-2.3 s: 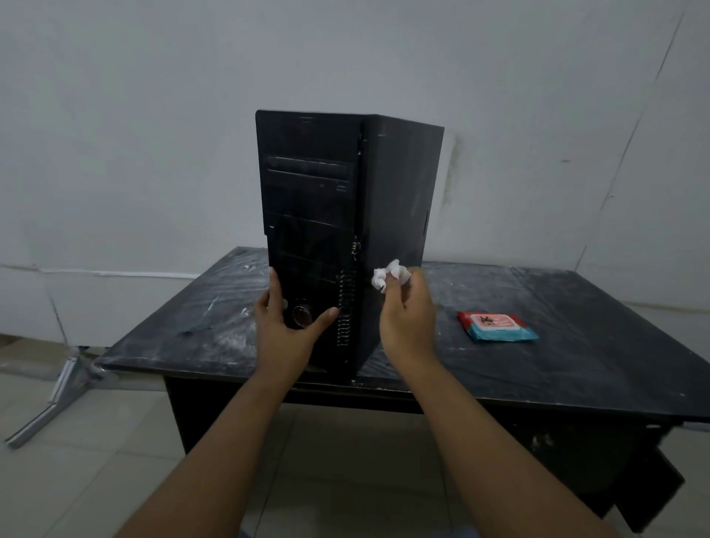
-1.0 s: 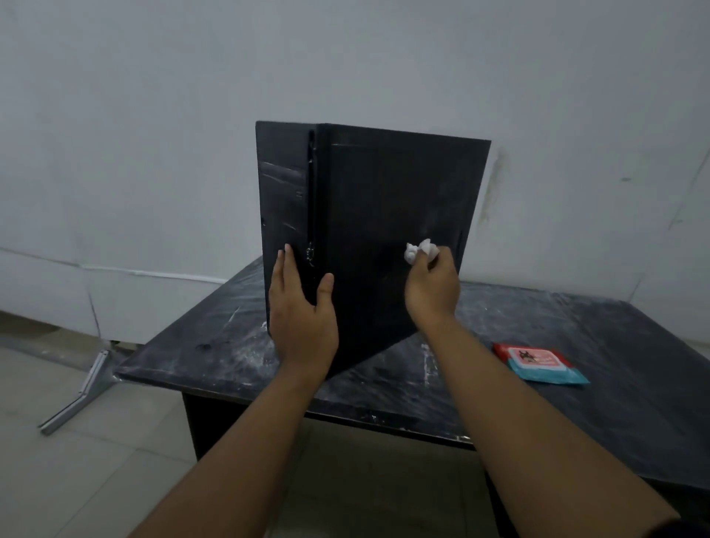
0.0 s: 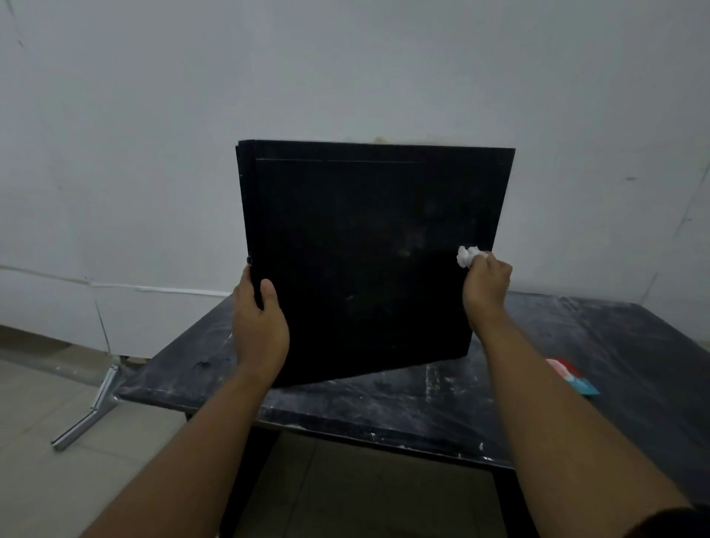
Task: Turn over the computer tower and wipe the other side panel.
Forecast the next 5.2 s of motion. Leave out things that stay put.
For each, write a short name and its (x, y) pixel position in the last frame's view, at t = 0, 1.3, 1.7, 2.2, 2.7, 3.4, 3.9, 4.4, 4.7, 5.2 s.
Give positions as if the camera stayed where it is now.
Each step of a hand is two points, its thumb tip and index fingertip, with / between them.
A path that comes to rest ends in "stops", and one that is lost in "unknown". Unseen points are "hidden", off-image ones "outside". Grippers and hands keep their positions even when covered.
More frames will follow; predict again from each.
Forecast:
black computer tower: (372, 257) (411, 293) stops
crumpled white wet wipe: (469, 256) (354, 197) (297, 144) (288, 159) (297, 175) (291, 174) (275, 182) (258, 178) (270, 166) (312, 178)
left hand: (264, 280)/(251, 262) (336, 215)/(344, 189) (287, 168)/(289, 137) (299, 204)/(281, 157) (293, 194)/(289, 170) (292, 201)/(291, 184) (276, 206)/(279, 201) (267, 203)/(267, 205) (261, 193)/(272, 192) (296, 198)/(304, 196)
right hand: (471, 258)/(460, 262) (349, 214)/(361, 179) (329, 201)/(360, 139) (331, 205)/(361, 140) (332, 205)/(360, 142) (340, 209)/(362, 145) (340, 211)/(360, 146) (343, 214)/(360, 141) (344, 215)/(361, 138) (373, 223)/(398, 131)

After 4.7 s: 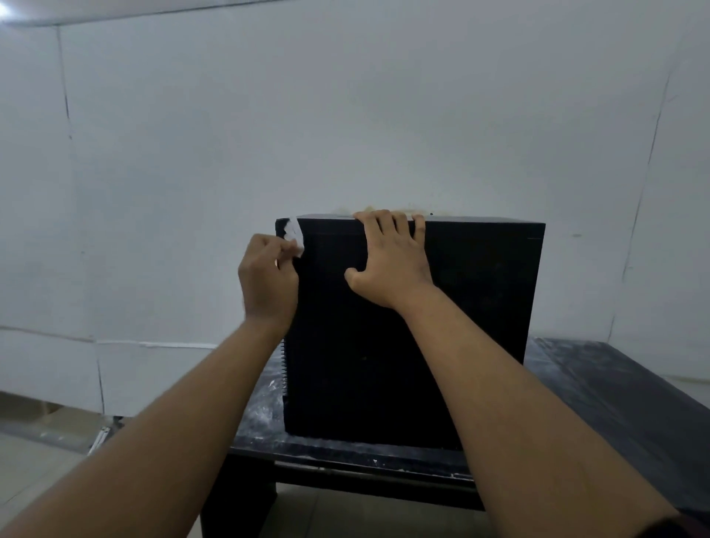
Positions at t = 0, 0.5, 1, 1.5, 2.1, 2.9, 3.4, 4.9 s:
crumpled white wet wipe: (294, 235) (324, 243) (328, 233) (337, 245) (351, 256) (383, 214) (389, 222) (439, 272)
left hand: (287, 254)/(295, 253) (313, 257)/(319, 255) (316, 251)/(323, 249) (326, 262)/(335, 256) (337, 272)/(345, 269) (373, 227)/(379, 228) (376, 231)/(384, 228) (421, 284)/(429, 277)
right hand: (349, 269)/(359, 215) (370, 274)/(385, 210) (377, 277)/(386, 214) (401, 275)/(400, 212) (416, 274)/(433, 219) (418, 279)/(434, 217) (450, 274)/(453, 217) (466, 258)/(462, 219)

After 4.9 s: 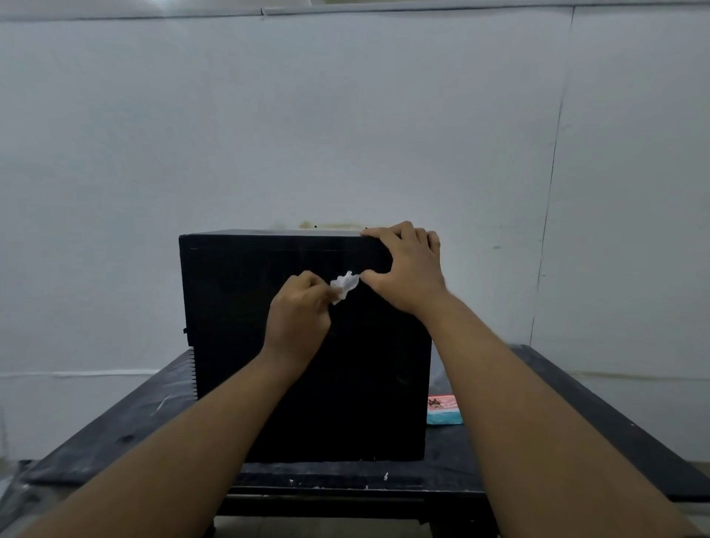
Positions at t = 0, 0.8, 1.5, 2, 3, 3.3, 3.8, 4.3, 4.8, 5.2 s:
crumpled white wet wipe: (345, 285) (354, 241) (391, 289) (418, 302) (418, 257) (392, 345) (380, 342) (371, 301) (375, 275) (360, 332)
left hand: (328, 298)/(335, 291) (346, 297)/(326, 232) (350, 304)/(332, 228) (341, 307)/(331, 231) (337, 309)/(332, 233) (338, 306)/(332, 229) stops
right hand: (366, 272)/(364, 234) (356, 249)/(360, 247) (396, 302)/(391, 301) (424, 313)/(419, 318) (419, 269)/(417, 263) (396, 352)/(393, 357) (389, 347)/(382, 350) (379, 306)/(373, 308) (372, 279)/(380, 276) (365, 333)/(365, 335)

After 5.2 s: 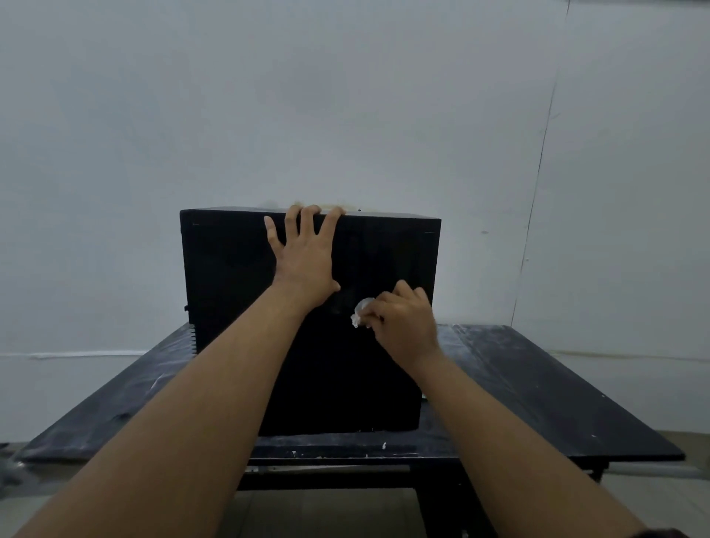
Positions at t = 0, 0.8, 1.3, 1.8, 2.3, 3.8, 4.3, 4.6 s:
crumpled white wet wipe: (363, 311) (351, 298) (380, 266) (389, 251) (343, 284) (340, 323) (311, 280) (311, 288)
left hand: (341, 284)/(336, 207) (341, 285)/(335, 206) (340, 286)/(336, 208) (340, 285)/(334, 205) (335, 293)/(331, 204) (334, 317)/(333, 322) (299, 279)/(301, 282) (307, 300)/(305, 294)
right hand: (367, 312)/(367, 314) (362, 295)/(357, 301) (385, 265)/(384, 268) (391, 257)/(390, 258) (353, 286)/(350, 290) (358, 283)/(354, 211) (342, 296)/(353, 208) (331, 288)/(350, 210)

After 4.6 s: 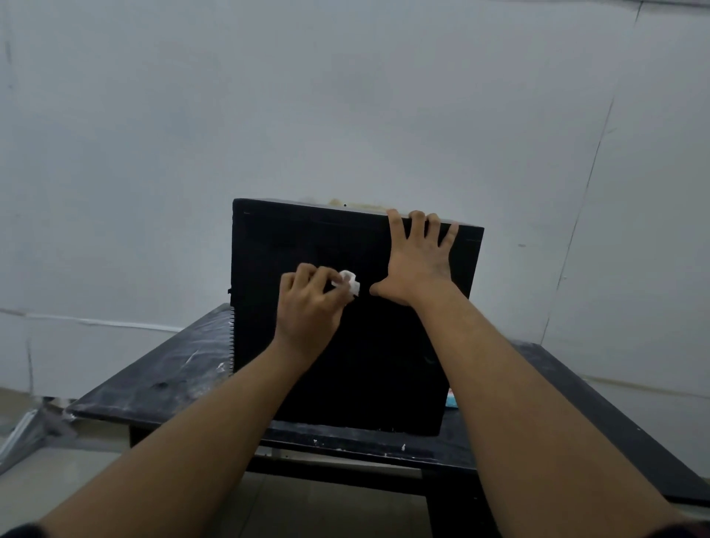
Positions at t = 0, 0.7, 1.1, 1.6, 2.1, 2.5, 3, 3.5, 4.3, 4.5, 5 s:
crumpled white wet wipe: (348, 283) (287, 235) (270, 239) (271, 290) (264, 310) (239, 270) (269, 253) (278, 274) (298, 299) (306, 346) (320, 330)
left hand: (343, 294)/(343, 288) (275, 242)/(280, 244) (261, 250)/(264, 252) (262, 295)/(261, 297) (244, 318)/(253, 320) (224, 286)/(234, 284) (252, 259)/(260, 262) (263, 281)/(272, 284) (284, 299)/(290, 303) (297, 350)/(303, 354) (312, 332)/(312, 332)
right hand: (368, 285)/(394, 210) (338, 274)/(346, 205) (320, 281)/(346, 200) (324, 294)/(346, 196) (325, 294)/(346, 198) (324, 293)/(346, 198) (326, 294)/(346, 198) (334, 290)/(346, 201) (335, 274)/(344, 201) stops

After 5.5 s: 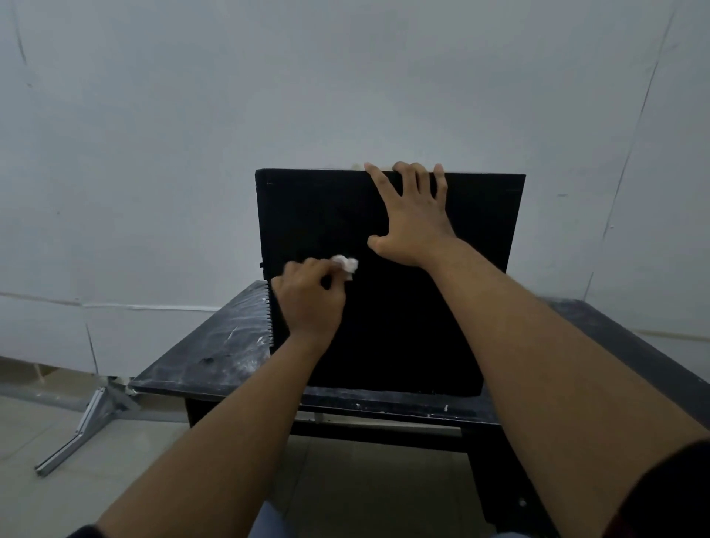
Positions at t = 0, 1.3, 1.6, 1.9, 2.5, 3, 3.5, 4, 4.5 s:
crumpled white wet wipe: (345, 266) (398, 262) (398, 264) (395, 268) (420, 267) (431, 261) (453, 263) (463, 264) (463, 273)
left hand: (340, 271)/(338, 270) (387, 263)/(393, 260) (391, 270)/(394, 261) (386, 279)/(394, 267) (406, 241)/(415, 176) (393, 269)/(412, 174) (405, 270)/(414, 176) (416, 273)/(414, 181) (417, 279)/(415, 181)
right hand: (371, 238)/(372, 162) (422, 257)/(445, 167) (409, 270)/(409, 266) (403, 264)/(408, 275) (427, 276)/(428, 267) (438, 268)/(442, 267) (456, 274)/(460, 274) (473, 270)/(476, 276) (470, 279)/(471, 280)

